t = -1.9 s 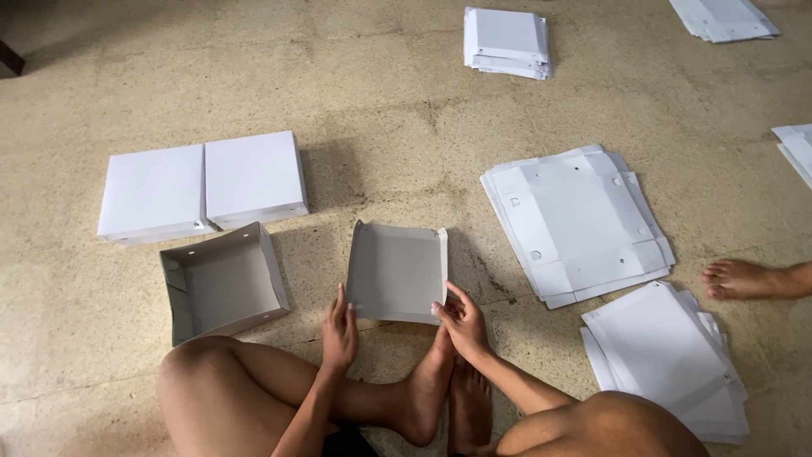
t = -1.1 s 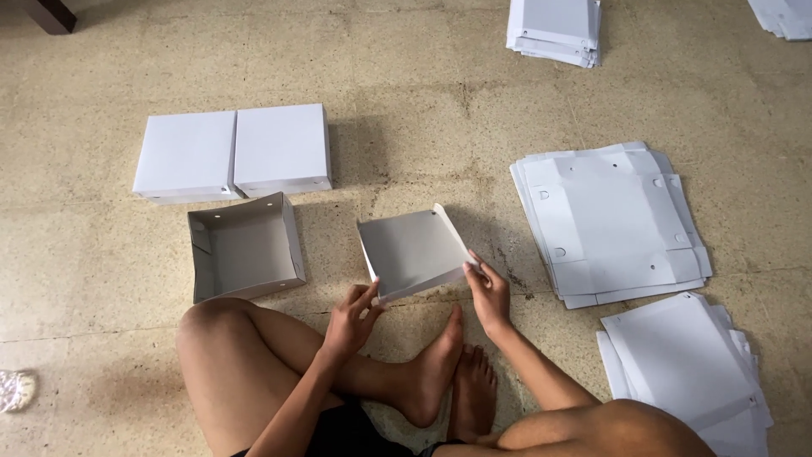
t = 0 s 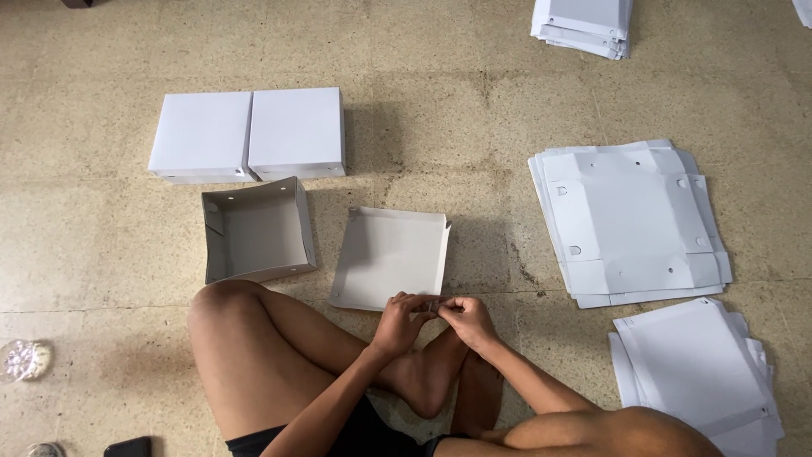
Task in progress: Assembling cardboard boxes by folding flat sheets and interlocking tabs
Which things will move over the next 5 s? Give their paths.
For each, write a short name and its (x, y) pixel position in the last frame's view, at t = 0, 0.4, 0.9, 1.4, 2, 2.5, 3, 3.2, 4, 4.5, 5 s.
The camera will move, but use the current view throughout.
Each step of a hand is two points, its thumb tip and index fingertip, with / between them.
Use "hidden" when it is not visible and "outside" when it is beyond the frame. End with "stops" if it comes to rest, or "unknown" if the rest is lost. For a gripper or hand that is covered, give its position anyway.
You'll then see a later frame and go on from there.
shallow cardboard box lid: (390, 259) (391, 256) (393, 260) (389, 260) (385, 266) (387, 268) (400, 286) (396, 287) (393, 285) stops
left hand: (438, 315)/(439, 297) (433, 307)/(425, 292) (430, 303)/(435, 309) (429, 306)/(431, 308) (430, 309)/(431, 303) (427, 312)/(433, 307) (431, 347)/(436, 338) (439, 282)/(430, 262) (446, 264)/(435, 253) (445, 266)/(447, 256) (445, 268)/(447, 260)
right hand: (436, 311)/(439, 311) (439, 302)/(436, 307) (433, 304)/(435, 309) (436, 305)/(437, 308) (435, 314)/(439, 298) (443, 300)/(446, 292) (453, 276)/(454, 263) (454, 276)/(457, 257) (457, 265)/(455, 260) stops

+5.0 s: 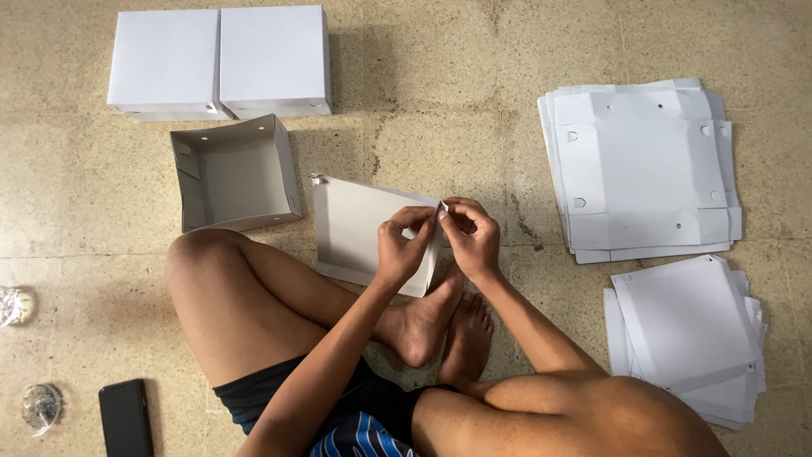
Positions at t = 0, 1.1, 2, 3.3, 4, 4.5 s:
shallow cardboard box lid: (370, 236) (368, 212) (396, 253) (382, 288) (379, 297) (382, 296)
left hand: (434, 220)/(437, 211) (438, 230)/(436, 232) (409, 333)/(424, 332) (330, 210)/(344, 219) (344, 218)/(356, 232) (344, 219)/(348, 239)
right hand: (442, 213)/(445, 212) (431, 251)/(459, 208) (449, 242)/(463, 207) (447, 239)/(429, 231) (443, 238)/(443, 231) (444, 240)/(435, 243)

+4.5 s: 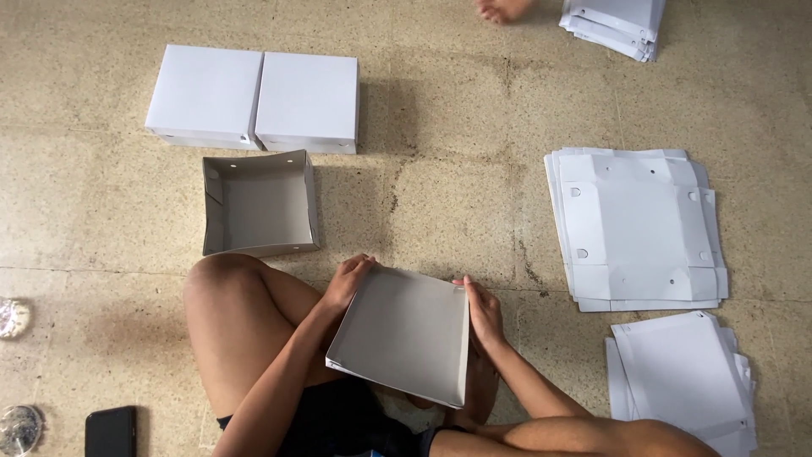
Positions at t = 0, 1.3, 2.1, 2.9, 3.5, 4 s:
shallow cardboard box lid: (403, 334) (396, 327) (396, 329) (438, 239) (417, 245) (409, 246)
left hand: (371, 257)/(373, 276) (369, 253)/(379, 271) (370, 254)/(379, 270) (446, 320)/(451, 292) (442, 311)/(442, 303) (440, 303)/(440, 299)
right hand: (466, 282)/(455, 285) (463, 281)/(450, 280) (463, 281)/(448, 282) (450, 291)/(466, 271) (438, 294)/(445, 286) (440, 295)/(441, 296)

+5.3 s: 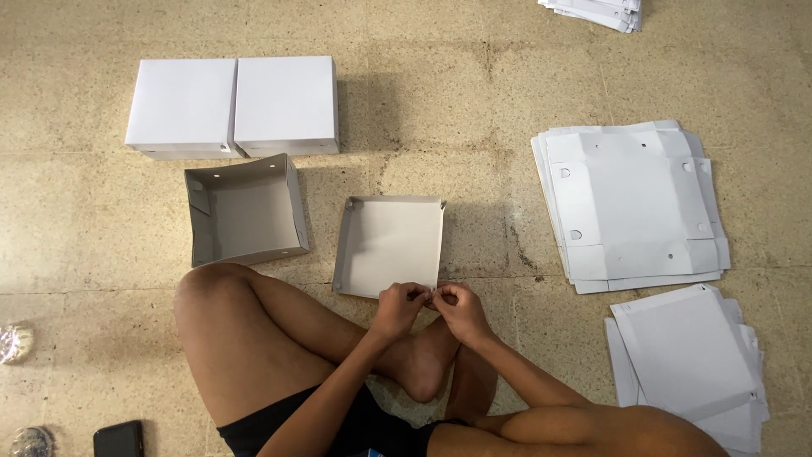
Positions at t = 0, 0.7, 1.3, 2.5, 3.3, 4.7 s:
shallow cardboard box lid: (390, 248) (386, 248) (385, 249) (381, 279) (378, 276) (378, 272)
left hand: (428, 296)/(429, 297) (424, 295)/(425, 298) (423, 297)/(425, 293) (446, 272)/(437, 262) (440, 269)/(440, 263) (428, 264)/(430, 264)
right hand: (429, 296)/(431, 299) (429, 297)/(426, 296) (427, 301)/(427, 295) (438, 274)/(444, 239) (446, 274)/(449, 270) (439, 276)/(440, 265)

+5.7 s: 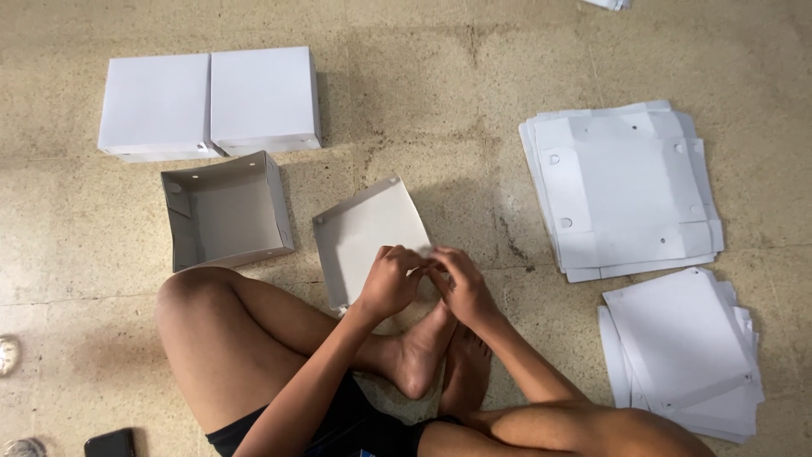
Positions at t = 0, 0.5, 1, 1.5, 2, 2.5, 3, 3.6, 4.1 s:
shallow cardboard box lid: (369, 239) (367, 235) (373, 226) (373, 224) (370, 231) (368, 234) (362, 240) (349, 243) (345, 245)
left hand: (424, 271)/(429, 268) (340, 288)/(338, 268) (323, 281)/(331, 275) (321, 279)/(334, 272) (327, 283)/(334, 279) (335, 296)/(338, 290) (394, 305)/(393, 277) (399, 296)/(394, 285) (391, 293)/(393, 285)
right hand: (426, 265)/(424, 247) (419, 274)/(425, 273) (417, 277)/(420, 273) (419, 274)/(418, 268) (421, 275)/(420, 269) (426, 273)/(430, 244) (399, 287)/(410, 256) (395, 284)/(401, 286) (393, 285)/(400, 297)

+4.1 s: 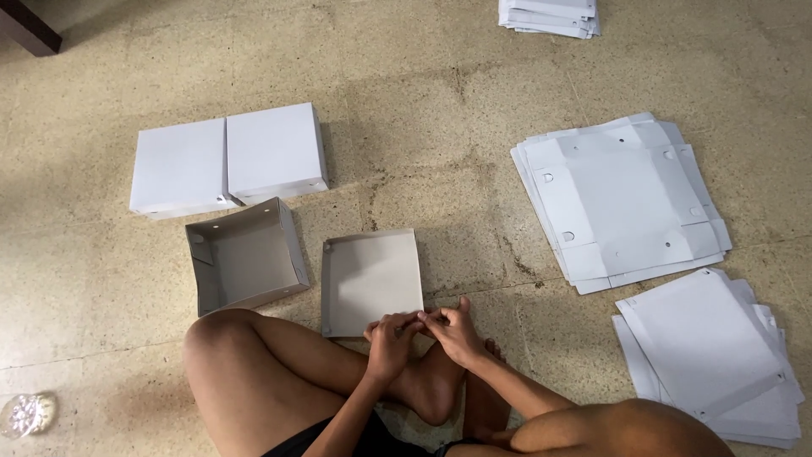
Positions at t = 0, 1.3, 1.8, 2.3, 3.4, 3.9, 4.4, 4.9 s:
shallow cardboard box lid: (372, 283) (374, 283) (370, 282) (368, 283) (369, 281) (378, 283) (394, 270) (384, 252)
left hand: (420, 326)/(421, 318) (417, 323)/(418, 324) (411, 321)/(415, 320) (410, 326)/(414, 320) (409, 326)/(414, 308) (416, 332)/(420, 314) (430, 333)/(429, 334) (380, 307)/(385, 312)
right hand: (421, 318)/(429, 330) (424, 321)/(426, 327) (419, 325)/(418, 322) (417, 332)/(418, 326) (430, 333)/(425, 303) (435, 310)/(450, 309) (445, 300)/(439, 296) (414, 338)/(425, 295)

